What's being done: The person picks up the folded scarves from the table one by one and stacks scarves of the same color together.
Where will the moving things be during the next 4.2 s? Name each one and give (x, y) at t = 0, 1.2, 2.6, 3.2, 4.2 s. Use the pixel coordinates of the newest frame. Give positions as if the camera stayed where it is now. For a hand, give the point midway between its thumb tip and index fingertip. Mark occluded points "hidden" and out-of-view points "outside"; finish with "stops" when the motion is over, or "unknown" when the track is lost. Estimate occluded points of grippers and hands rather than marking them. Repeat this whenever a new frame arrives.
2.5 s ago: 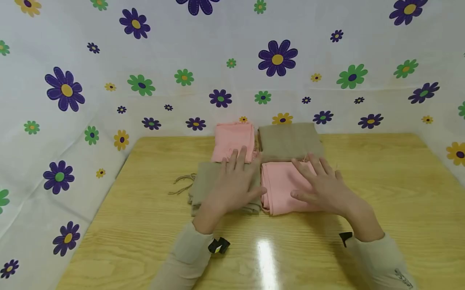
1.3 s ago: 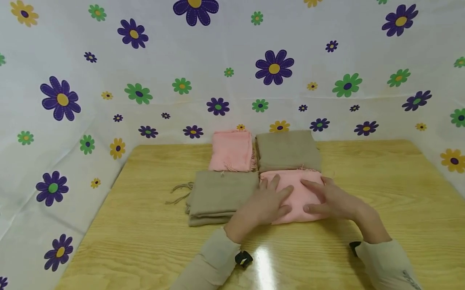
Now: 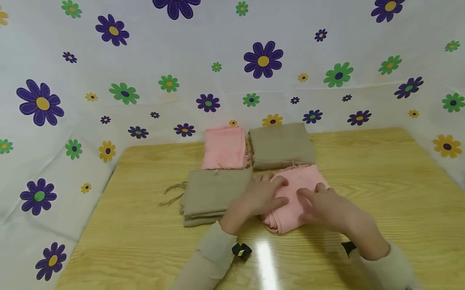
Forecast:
folded pink scarf: (294, 198) (296, 202) (305, 207) (307, 204) (325, 200)
left hand: (277, 188) (280, 192) (280, 190) (287, 189) (299, 182)
right hand: (286, 202) (290, 192) (300, 192) (299, 187) (318, 176)

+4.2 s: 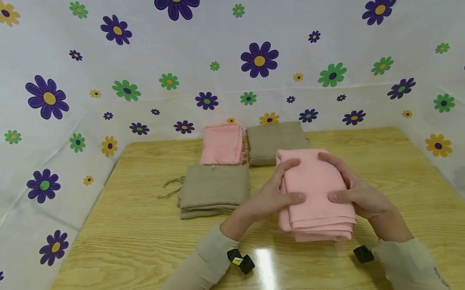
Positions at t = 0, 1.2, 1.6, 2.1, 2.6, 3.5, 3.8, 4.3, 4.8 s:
folded pink scarf: (314, 193) (339, 217) stops
left hand: (291, 177) (314, 202) (314, 204) (314, 205) (311, 205) (252, 181) (213, 166) (197, 178) (200, 180)
right hand: (309, 172) (326, 195) (327, 197) (328, 199) (327, 199) (312, 186) (263, 180) (223, 176) (229, 182)

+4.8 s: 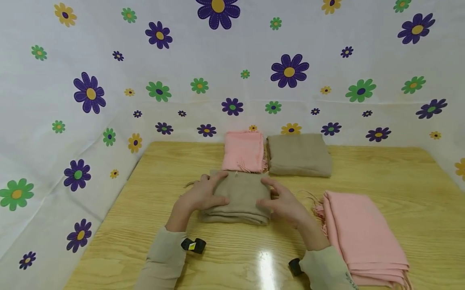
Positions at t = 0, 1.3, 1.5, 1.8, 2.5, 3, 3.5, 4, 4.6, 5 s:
folded khaki scarf with tassels: (237, 197) (237, 197) (236, 198) (237, 198) (238, 199) (238, 199) (241, 205) stops
left hand: (222, 183) (224, 182) (223, 182) (224, 182) (224, 182) (223, 186) (225, 191) (228, 182) (231, 185) (231, 184)
right hand: (250, 187) (249, 189) (249, 188) (250, 190) (250, 188) (249, 190) (252, 192) (254, 196) (248, 198) (248, 197)

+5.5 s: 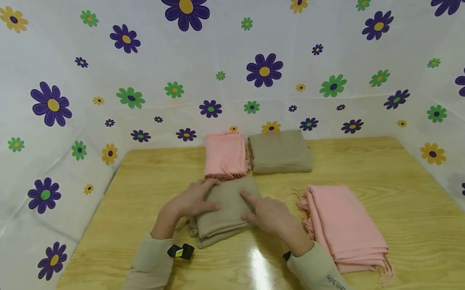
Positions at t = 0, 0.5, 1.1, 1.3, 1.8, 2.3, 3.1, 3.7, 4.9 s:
folded khaki scarf with tassels: (226, 209) (227, 211) (227, 211) (227, 211) (225, 215) (225, 215) (226, 217) (227, 217) (233, 217)
left hand: (214, 189) (213, 191) (213, 192) (213, 192) (211, 196) (210, 198) (208, 201) (209, 202) (216, 196)
right hand: (233, 200) (234, 199) (234, 201) (234, 200) (234, 199) (236, 198) (240, 194) (242, 191) (242, 184)

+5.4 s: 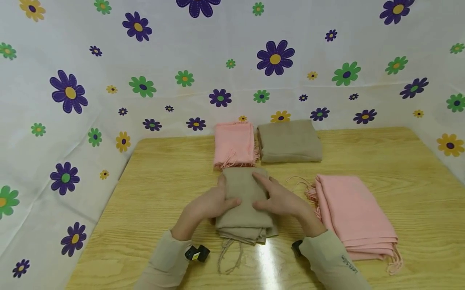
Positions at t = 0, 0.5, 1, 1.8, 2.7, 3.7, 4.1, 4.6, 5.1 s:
folded khaki scarf with tassels: (245, 205) (244, 204) (247, 204) (251, 211) (254, 224) stops
left hand: (224, 182) (230, 182) (233, 181) (235, 187) (237, 200) (235, 205) (236, 205) (253, 176) (269, 147)
right hand: (245, 183) (244, 182) (244, 178) (254, 191) (254, 205) (255, 215) (274, 224) (315, 158) (293, 143)

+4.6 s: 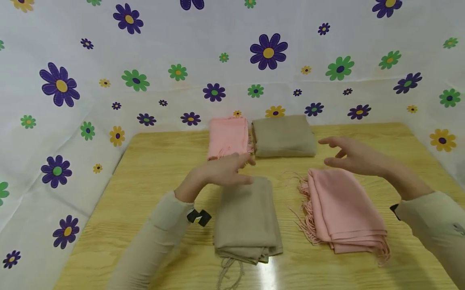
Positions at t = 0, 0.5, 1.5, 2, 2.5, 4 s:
folded khaki scarf: (283, 136) (284, 137) (288, 142) (288, 142) (287, 142) (287, 145)
left hand: (245, 171) (263, 142) (260, 146) (259, 147) (270, 151) (269, 153)
right hand: (307, 153) (286, 138) (288, 148) (288, 147) (286, 141) (289, 149)

